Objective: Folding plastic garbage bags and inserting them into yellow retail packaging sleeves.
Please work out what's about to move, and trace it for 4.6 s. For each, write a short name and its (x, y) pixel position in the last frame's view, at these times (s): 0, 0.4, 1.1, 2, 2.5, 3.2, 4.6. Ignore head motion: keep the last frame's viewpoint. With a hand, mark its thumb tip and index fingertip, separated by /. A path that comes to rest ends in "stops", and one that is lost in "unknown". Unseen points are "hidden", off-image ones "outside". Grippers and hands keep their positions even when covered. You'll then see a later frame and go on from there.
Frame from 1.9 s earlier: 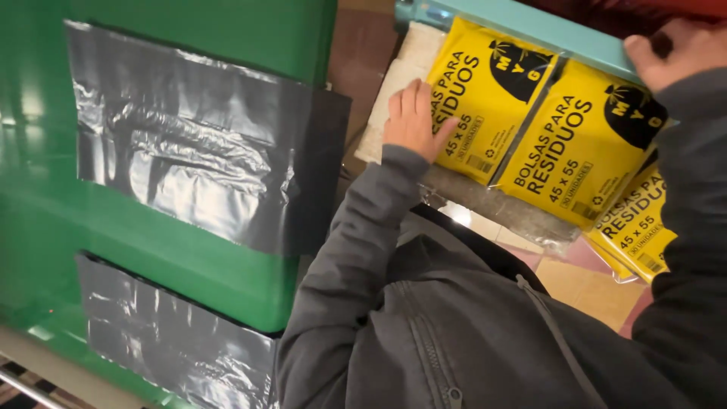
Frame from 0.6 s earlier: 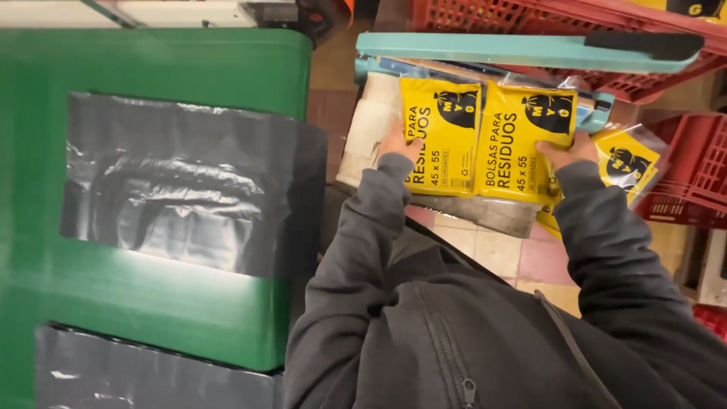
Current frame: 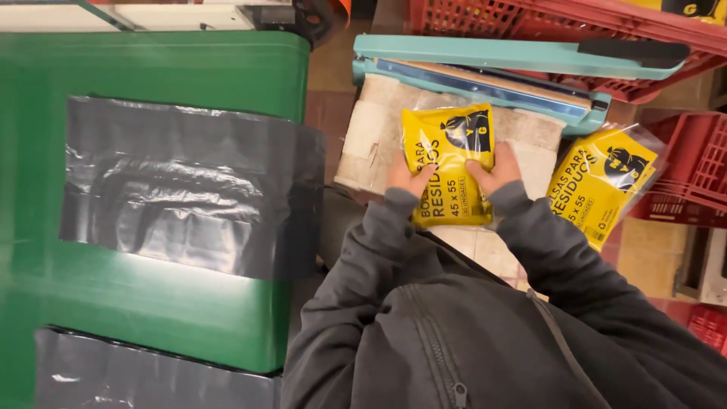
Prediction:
filled yellow garbage bag pack: (445, 166) (497, 78) hidden hidden hidden hidden hidden
filled yellow garbage bag pack: (452, 165) (509, 76) hidden hidden hidden hidden hidden
stack of black garbage bags: (191, 187) (191, 187) (191, 187) (193, 187) (180, 191) (214, 211) (214, 218)
left hand: (432, 166)/(419, 156) (407, 201)/(371, 153) (297, 253)/(291, 243) (168, 255)/(178, 257) (168, 258)/(181, 262) (182, 268)/(184, 274) (262, 309)/(207, 317)
right hand: (471, 163)/(486, 151) (541, 81)/(550, 64) (338, 121)/(342, 108) (172, 120)/(156, 68) (117, 123)/(109, 103) (270, 151)/(255, 157) (271, 206)/(246, 193)

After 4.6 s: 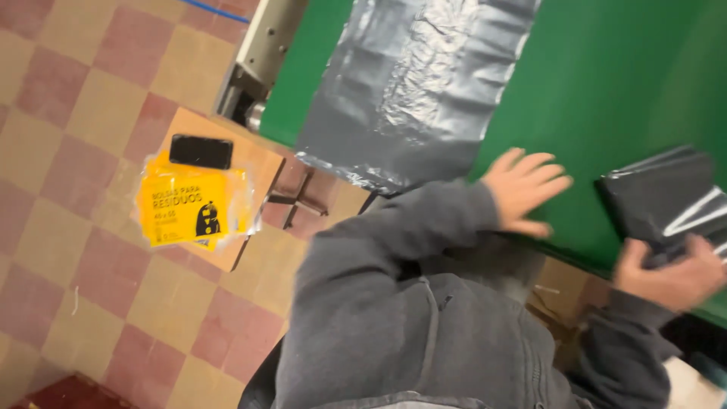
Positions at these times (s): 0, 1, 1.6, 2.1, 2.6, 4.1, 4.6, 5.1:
stack of black garbage bags: (670, 207) (648, 178) stops
stack of black garbage bags: (415, 80) (462, 93) (469, 84) (459, 83) (452, 120) (535, 185) (524, 167) (516, 155)
left hand: (542, 231)/(566, 175) (379, 60)/(397, 67) (394, 54)/(391, 53) (395, 60)/(385, 59) (373, 78)/(369, 64) (539, 145)/(535, 120) (226, 198)/(216, 198) (203, 193)/(207, 193)
right hand: (641, 260)/(682, 251) (539, 108)/(540, 97) (531, 32)/(554, 4) (534, 56)/(544, 47) (506, 172)/(503, 166) unknown

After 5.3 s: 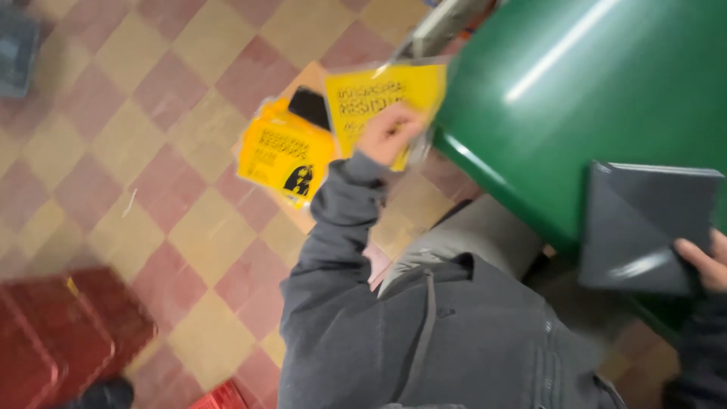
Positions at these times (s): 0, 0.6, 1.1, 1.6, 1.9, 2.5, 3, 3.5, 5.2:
stack of black garbage bags: (650, 227) (637, 290) (576, 247) (560, 233) (560, 235) (590, 196) (684, 178) outside (523, 200)
yellow printed packaging sleeve: (384, 111) (621, 117) (641, 120) (612, 107) (642, 103) (664, 87) (678, 109) (706, 224) (485, 218)
left hand: (411, 130)/(412, 126) (607, 187)/(607, 175) (634, 202)/(651, 169) (631, 177)/(630, 172) (646, 190)/(661, 182) (574, 132)/(579, 126) (670, 107)/outside (660, 174)/(671, 156) (488, 204)/(498, 183)
right hand: (674, 243)/(669, 227) (679, 319)/(680, 295) (611, 257)/(617, 237) (588, 236)/(605, 225) (591, 234)/(606, 226) (626, 198)/(632, 191) (713, 178)/(719, 152) outside unknown

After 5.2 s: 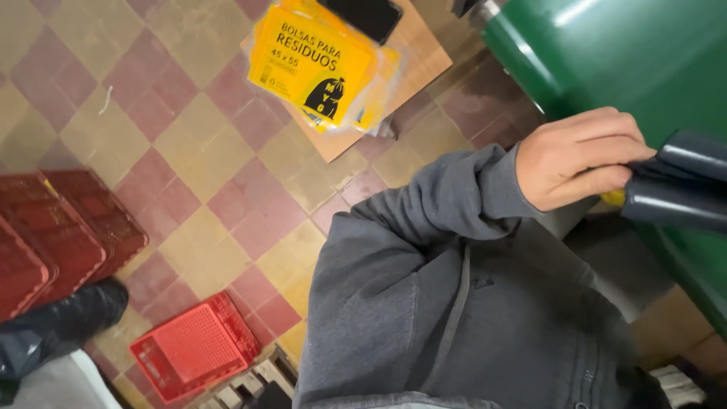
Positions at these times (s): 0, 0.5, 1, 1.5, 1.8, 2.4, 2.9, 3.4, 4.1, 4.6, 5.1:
yellow printed packaging sleeve: (616, 195) (709, 162) outside outside outside stops
yellow printed packaging sleeve: (309, 66) (313, 59) (307, 52) outside outside outside outside outside outside outside outside
left hand: (625, 179)/(642, 154) (356, 101)/(343, 85) (344, 79)/(336, 78) (377, 0)/(381, 0) outside outside outside outside outside outside outside

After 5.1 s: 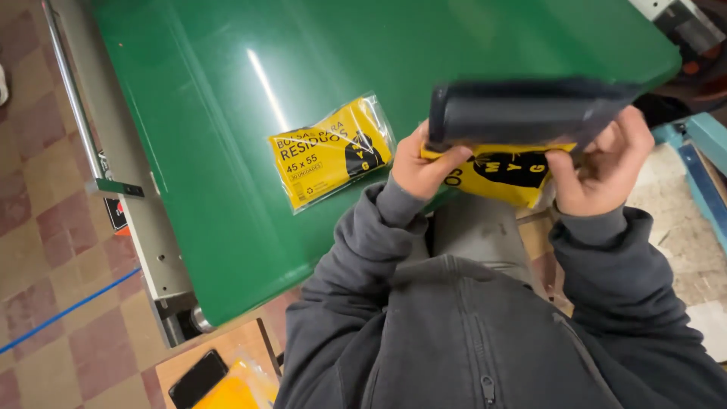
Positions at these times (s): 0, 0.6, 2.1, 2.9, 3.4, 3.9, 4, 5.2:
stack of black garbage bags: (528, 114) (496, 230) hidden hidden hidden hidden hidden hidden
yellow printed packaging sleeve: (332, 152) (332, 152) (327, 144) (680, 311) (664, 326) (668, 320) stops
yellow printed packaging sleeve: (500, 173) (493, 240) (639, 239) outside (682, 219) (692, 228) (672, 226) (663, 232)
left hand: (465, 153)/(461, 127) (452, 257)/(442, 229) (352, 101)/(346, 97) outside (691, 264)/outside (689, 209)/(683, 169) (652, 183)/(635, 152) (631, 203)/(624, 184)
right hand: (551, 154)/(618, 116) (544, 230)/(549, 226) (694, 255)/(700, 252) (688, 349)/(719, 338) outside outside outside outside

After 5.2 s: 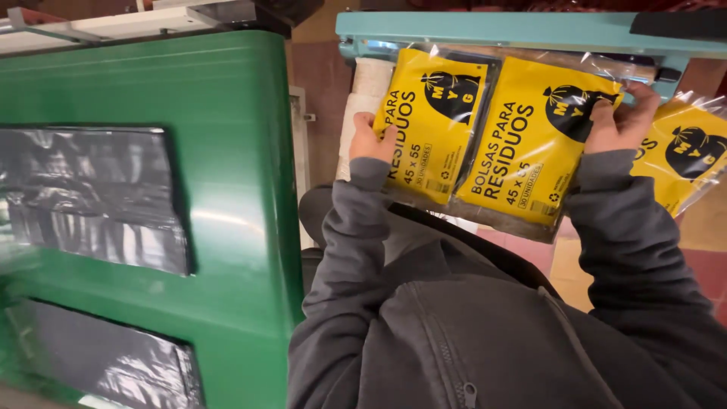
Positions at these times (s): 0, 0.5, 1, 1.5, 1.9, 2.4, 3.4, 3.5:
teal heat sealer arm: (545, 31) (545, 31) (545, 31) (545, 31) (545, 31) (545, 31) (512, 29) (514, 33)
yellow printed packaging sleeve: (536, 139) (569, 146) (576, 152) (562, 147) (528, 143) (540, 127) (532, 137) (534, 135)
yellow printed packaging sleeve: (432, 123) (466, 127) (479, 120) (457, 120) (434, 128) (428, 109) (417, 111) (418, 113)
left hand: (392, 127)/(372, 120) (424, 124)/(407, 104) (438, 113)/(430, 74) (420, 124)/(410, 84) (443, 129)/(427, 82) (481, 138)/(470, 83) (497, 169)/(503, 119) (498, 166)/(505, 118)
right hand: (605, 107)/(623, 92) (639, 127)/(665, 99) (652, 137)/(675, 111) (639, 127)/(663, 101) (516, 141)/(545, 94) (471, 171)/(495, 107) (597, 17)/(608, 15) (585, 14)/(596, 15)

